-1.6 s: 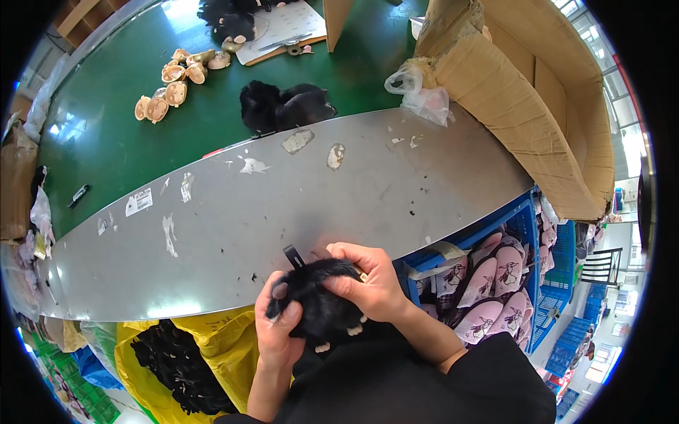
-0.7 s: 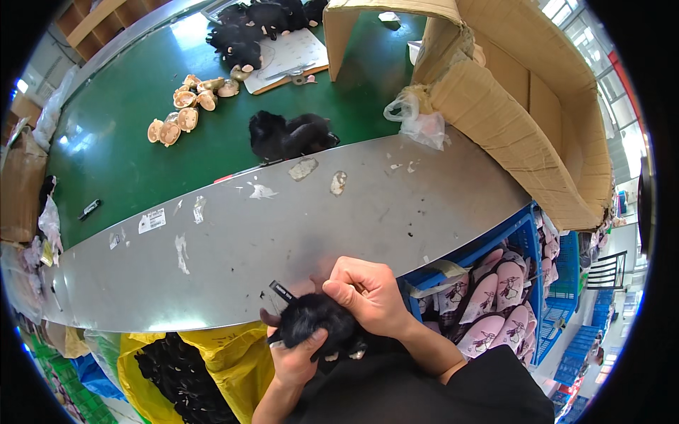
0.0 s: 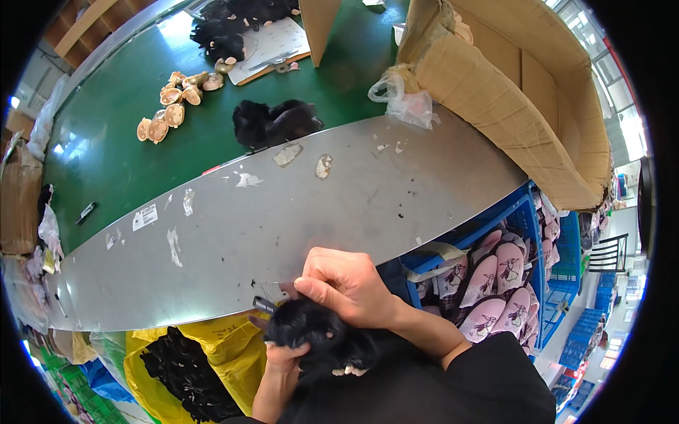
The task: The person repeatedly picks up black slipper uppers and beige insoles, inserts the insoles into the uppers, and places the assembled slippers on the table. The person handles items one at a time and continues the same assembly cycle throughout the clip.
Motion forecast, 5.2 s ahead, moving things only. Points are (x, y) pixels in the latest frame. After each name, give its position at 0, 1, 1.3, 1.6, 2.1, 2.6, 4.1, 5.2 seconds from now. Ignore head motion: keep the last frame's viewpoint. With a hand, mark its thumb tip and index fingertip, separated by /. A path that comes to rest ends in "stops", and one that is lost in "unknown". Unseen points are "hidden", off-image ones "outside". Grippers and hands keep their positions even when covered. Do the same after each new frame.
black plush toy with horns: (316, 334) (273, 298) (276, 301) (276, 301) (282, 298) (281, 298) (298, 294) (329, 319)
left hand: (304, 346)/(306, 293) (286, 295)/(268, 259) (291, 299)/(279, 271) (292, 299)/(283, 275) (298, 304)/(291, 293) (290, 306)/(295, 297) (315, 298)/(297, 301) (337, 325)/(317, 309)
right hand: (297, 282)/(317, 289) (311, 297)/(302, 276) (305, 300)/(305, 277) (307, 301)/(307, 277) (303, 289)/(311, 265) (296, 312)/(292, 277) (309, 283)/(312, 253) (338, 338)/(341, 313)

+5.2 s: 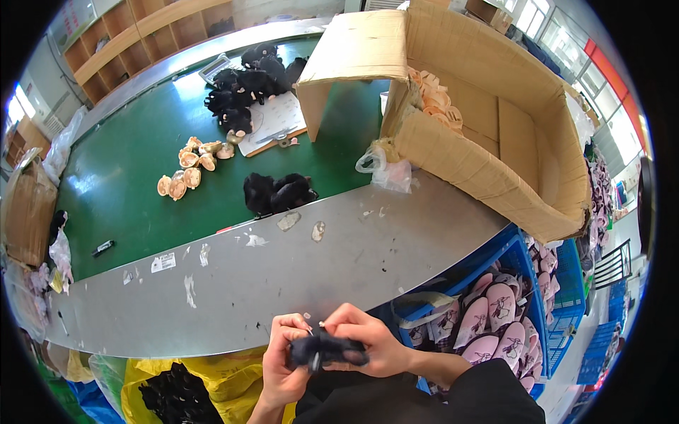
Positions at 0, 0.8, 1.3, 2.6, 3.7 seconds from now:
black plush toy with horns: (321, 351) (324, 334) (311, 325) (310, 335) (307, 348)
beige slotted plastic disc: hidden hidden hidden (464, 78) (324, 319)
left hand: (327, 356)/(311, 343) (327, 359)/(291, 322) (309, 335)/(295, 316) (306, 342)/(295, 322) (323, 355)/(316, 342)
right hand: (329, 367)/(331, 346) (325, 364)/(333, 335) (479, 112)/(474, 109) (463, 79)/(460, 85) (311, 330)/(310, 298)

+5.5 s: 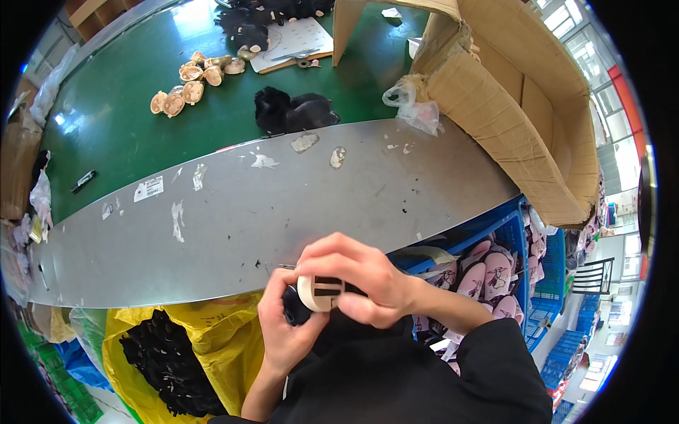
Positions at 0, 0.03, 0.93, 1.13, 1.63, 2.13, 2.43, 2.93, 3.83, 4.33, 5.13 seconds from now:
black plush toy with horns: (297, 305) (295, 302) (281, 287) (273, 272) (282, 261) (270, 242) (296, 245) (301, 246) (306, 246) (309, 240) (293, 243)
beige slotted plastic disc: (321, 291) (318, 287) (309, 295) (294, 286) (302, 273) (289, 251) (314, 255) (319, 255) (326, 256) (313, 258) (292, 262)
left hand: (330, 306)/(312, 282) (327, 302)/(307, 281) (292, 288)/(275, 273) (284, 281)/(271, 269) (276, 283)/(273, 284) (272, 265)/(272, 268) (304, 263)/(290, 270) (309, 257)/(302, 261) (313, 259)/(306, 264) (322, 259)/(313, 260) (275, 262)/(272, 267)
right hand: (347, 297)/(306, 273) (341, 288)/(308, 270) (309, 253)/(307, 275) (310, 272)/(308, 269) (297, 280)/(332, 278) (281, 256)/(311, 262) (321, 229)/(307, 224) (333, 210)/(320, 231) (349, 212)/(333, 238) (335, 196)/(344, 225) (292, 272)/(302, 242)

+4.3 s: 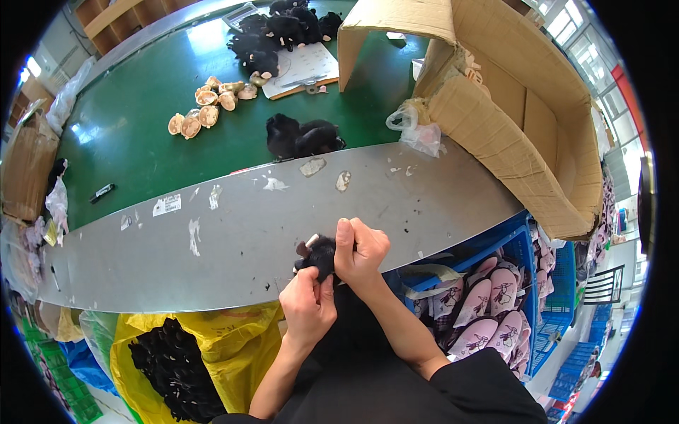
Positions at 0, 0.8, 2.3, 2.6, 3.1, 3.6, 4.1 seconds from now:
black plush toy with horns: (319, 258) (304, 260) hidden hidden (292, 8) stops
beige slotted plastic disc: (319, 273) (300, 276) hidden hidden hidden hidden hidden
gold round plastic shell: (258, 78) (258, 78) (262, 82) (265, 87) (269, 96) (329, 99) (486, 264)
left hand: (328, 275)/(320, 275) (285, 275)/(281, 280) (198, 344)/(198, 346) (244, 302)/(247, 306) (261, 313)/(257, 322) (268, 218)/(279, 222) (304, 150)/(304, 122)
right hand: (340, 217)/(349, 243) (299, 285)/(309, 258) (270, 88)/(262, 78) (269, 93)/(265, 79) (270, 108)/(267, 82) (326, 102)/(325, 94) (481, 258)/(475, 252)

